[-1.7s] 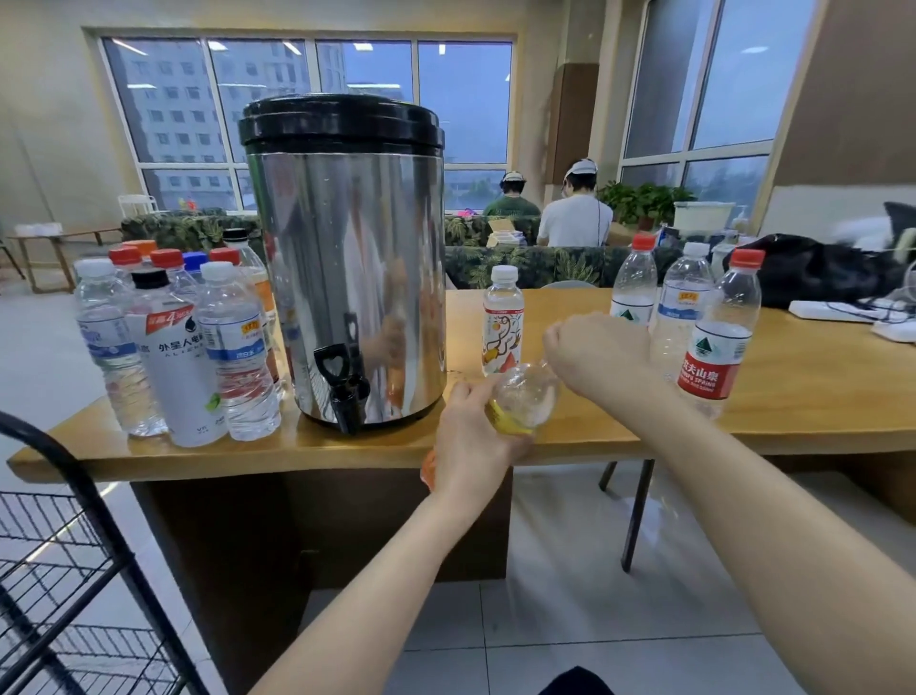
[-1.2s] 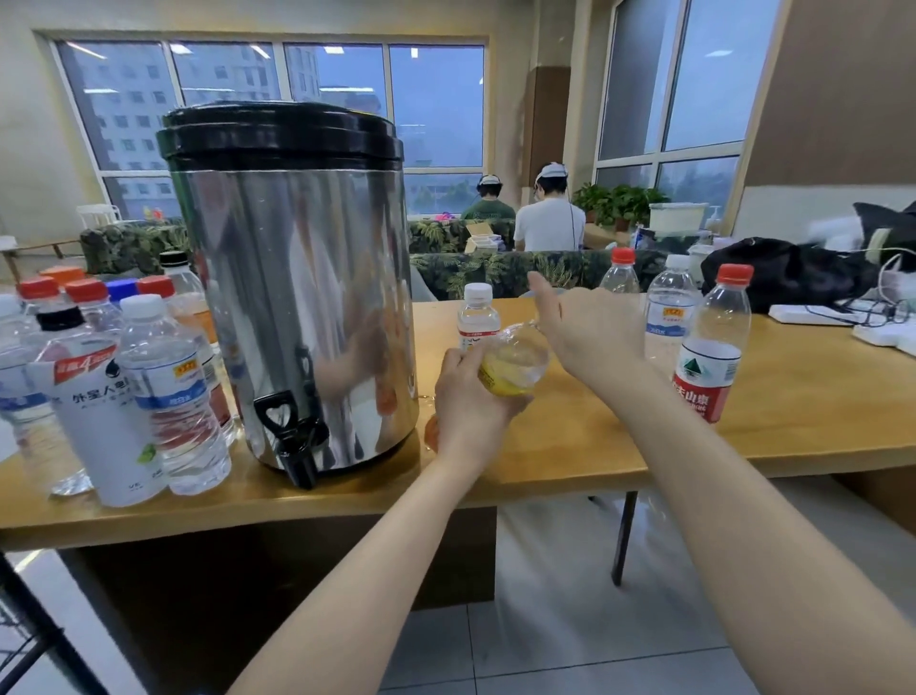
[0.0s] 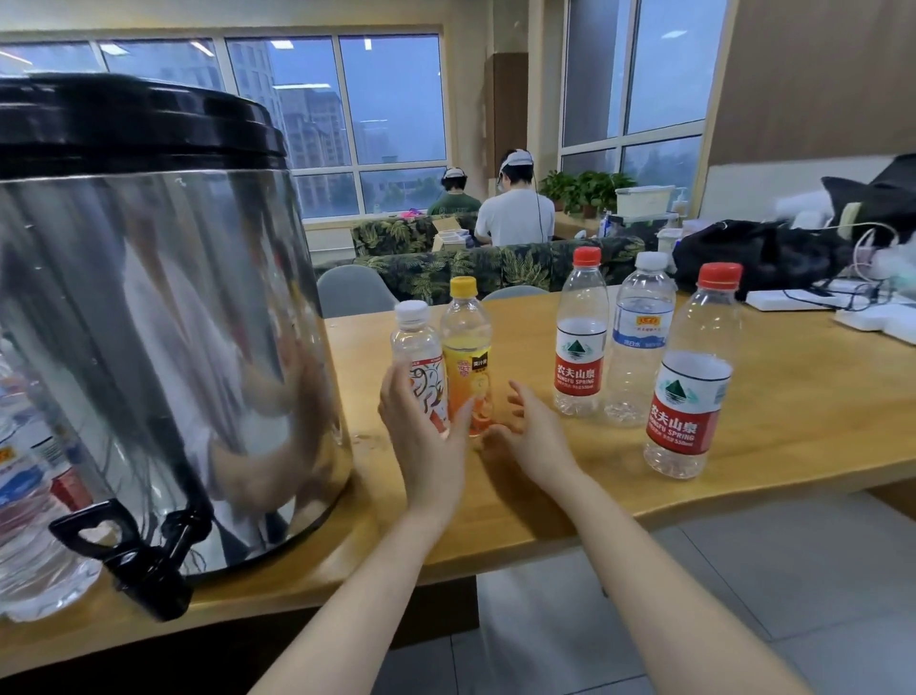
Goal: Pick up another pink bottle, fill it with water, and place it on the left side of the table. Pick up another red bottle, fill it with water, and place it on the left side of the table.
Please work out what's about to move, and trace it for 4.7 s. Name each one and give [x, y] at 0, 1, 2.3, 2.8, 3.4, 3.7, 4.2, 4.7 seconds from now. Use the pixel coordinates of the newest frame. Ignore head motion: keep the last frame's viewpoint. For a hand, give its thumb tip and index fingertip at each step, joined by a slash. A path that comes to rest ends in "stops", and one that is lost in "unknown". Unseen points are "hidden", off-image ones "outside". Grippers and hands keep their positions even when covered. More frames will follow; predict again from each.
red-label water bottle: [580, 338] [585, 370] hidden outside outside outside outside outside
red bottle cap: [587, 255] [562, 272] [225, 679] [381, 522] [355, 552] [336, 574] [291, 626] [291, 626]
black dispenser tap lever: [97, 533] [97, 533] [97, 533] [97, 533] [97, 533] [107, 529] [103, 587] [96, 614]
left hand: [473, 399]/[409, 355] [590, 396]/[550, 366] outside outside outside/[218, 661] outside/[217, 653] outside/[224, 656] outside/[224, 651]
right hand: [492, 428]/[511, 379] [595, 451]/[570, 428] [221, 673]/[231, 659] [374, 533]/[367, 502] [193, 493]/[183, 477] [91, 516]/[93, 484] [112, 598]/[104, 591] [40, 675]/[131, 603]

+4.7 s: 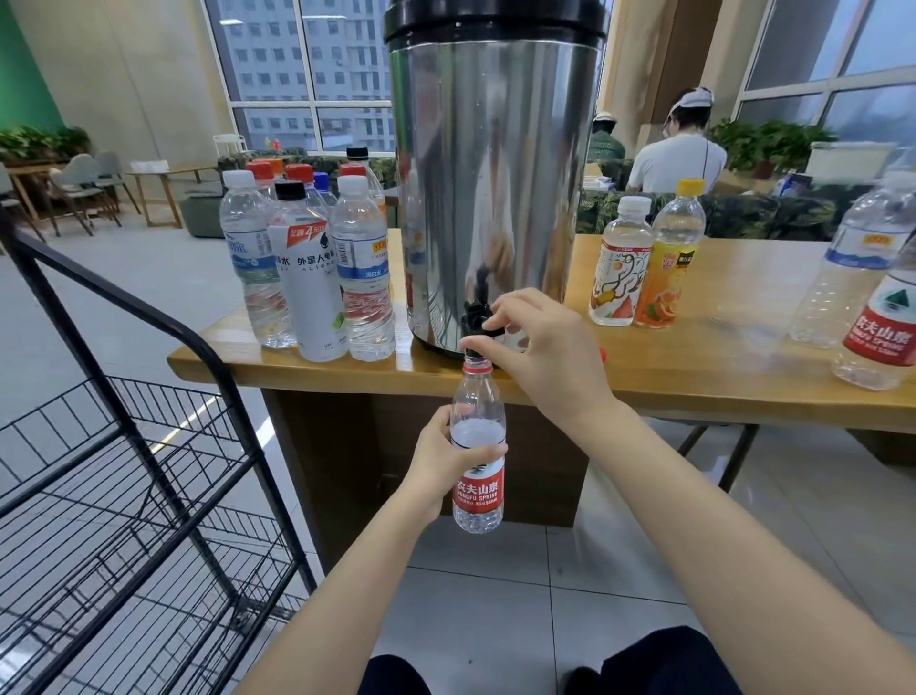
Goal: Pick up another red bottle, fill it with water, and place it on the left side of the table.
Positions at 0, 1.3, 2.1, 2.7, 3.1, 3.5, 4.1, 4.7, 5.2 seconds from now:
right hand: [467, 337]/[489, 328] [488, 329]/[499, 317] [487, 330]/[499, 317] [489, 330]/[500, 318] [489, 331]/[498, 320] [488, 337]/[497, 321] stops

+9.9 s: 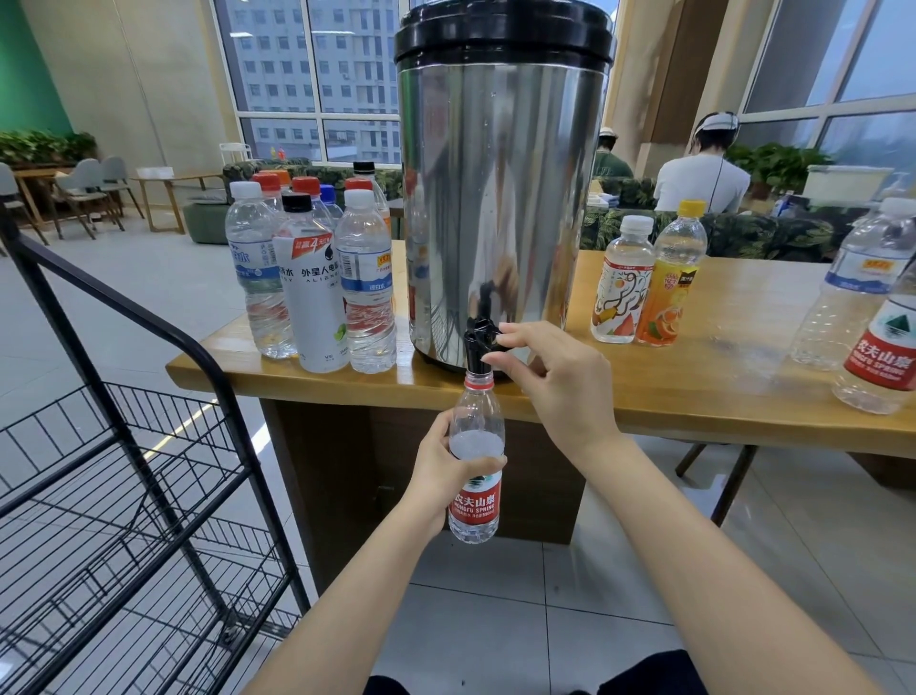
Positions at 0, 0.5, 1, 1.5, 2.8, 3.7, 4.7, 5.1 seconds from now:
red-label water bottle: [475, 460] [476, 459] [475, 460] [476, 460] [475, 460] [474, 457] [512, 477] [550, 497]
black dispenser tap lever: [482, 337] [483, 336] [482, 336] [482, 337] [482, 336] [479, 330] [474, 303] [474, 303]
left hand: [506, 455]/[470, 413] [506, 454]/[470, 411] [506, 454]/[472, 413] [506, 453]/[472, 412] [504, 455]/[472, 412] [505, 452]/[471, 409] [544, 481]/[511, 429] [592, 496]/[555, 427]
right hand: [492, 352]/[500, 338] [492, 352]/[501, 336] [491, 352]/[500, 337] [492, 353]/[500, 337] [492, 353]/[500, 336] [497, 334]/[495, 327] [594, 383]/[591, 368] [594, 387]/[567, 361]

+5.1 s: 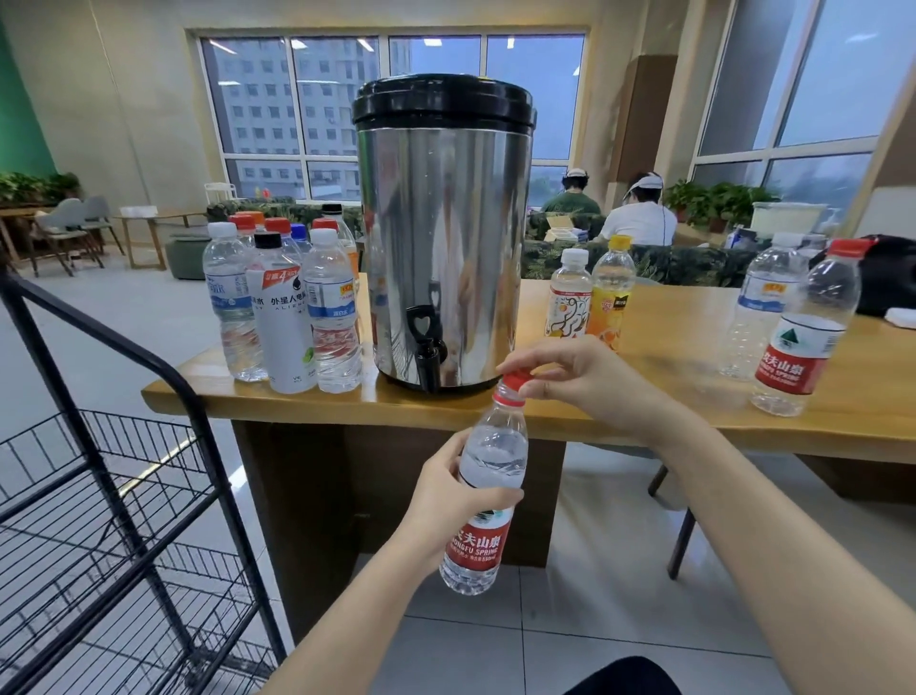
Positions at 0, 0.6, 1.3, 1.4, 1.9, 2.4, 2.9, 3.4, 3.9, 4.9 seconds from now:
red-label water bottle: [487, 492] [498, 511] [514, 491] [515, 489] [540, 459] [562, 320] [560, 304] stops
red-label water bottle: [806, 334] [806, 334] [806, 334] [806, 334] [806, 334] [806, 334] [806, 334] [806, 334] [770, 336] [507, 474]
red bottle cap: [514, 384] [543, 404] [558, 374] [560, 370] [568, 353] [567, 242] [564, 239] [569, 233] stops
red bottle cap: [847, 248] [847, 248] [847, 248] [847, 248] [847, 248] [847, 248] [847, 248] [847, 248] [827, 242] hidden
left hand: [524, 491]/[493, 432] [536, 511]/[509, 441] [555, 489]/[529, 422] [555, 489]/[532, 423] [578, 460]/[552, 403] [602, 301]/[558, 277] [579, 348]/[520, 323] [675, 369]/[641, 335] [823, 342]/[775, 328] [532, 503]/[522, 439]
right hand: [518, 392]/[496, 371] [506, 396]/[526, 398] [533, 361]/[568, 387] [538, 364]/[555, 369] [541, 326]/[582, 358] [563, 376]/[582, 337] [579, 362]/[583, 339] [726, 388]/[738, 365] [796, 404]/[802, 349] [544, 356]/[579, 396]

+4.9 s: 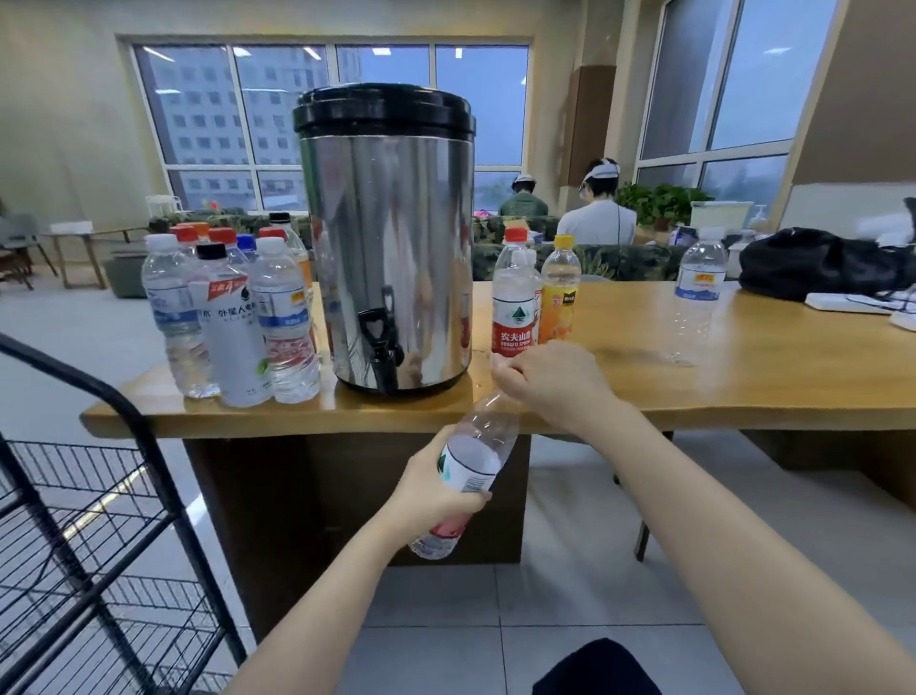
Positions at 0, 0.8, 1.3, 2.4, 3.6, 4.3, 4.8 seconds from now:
red-label water bottle: [467, 470] [413, 487] [399, 489] [392, 477] [401, 479] stops
red bottle cap: hidden [481, 374] hidden [459, 389] stops
black dispenser tap lever: [375, 327] [375, 327] [375, 327] [378, 358] stops
left hand: [491, 495]/[479, 434] [432, 487]/[432, 464] [417, 489]/[402, 469] [412, 471]/[386, 453] [390, 372]/[383, 336] [390, 367]/[389, 347] [393, 368]/[389, 350]
right hand: [493, 352]/[529, 388] [479, 380]/[465, 362] [470, 372]/[460, 353] [389, 381]/[379, 354] [379, 516]/[408, 462] [372, 514]/[400, 462] [377, 505]/[404, 458]

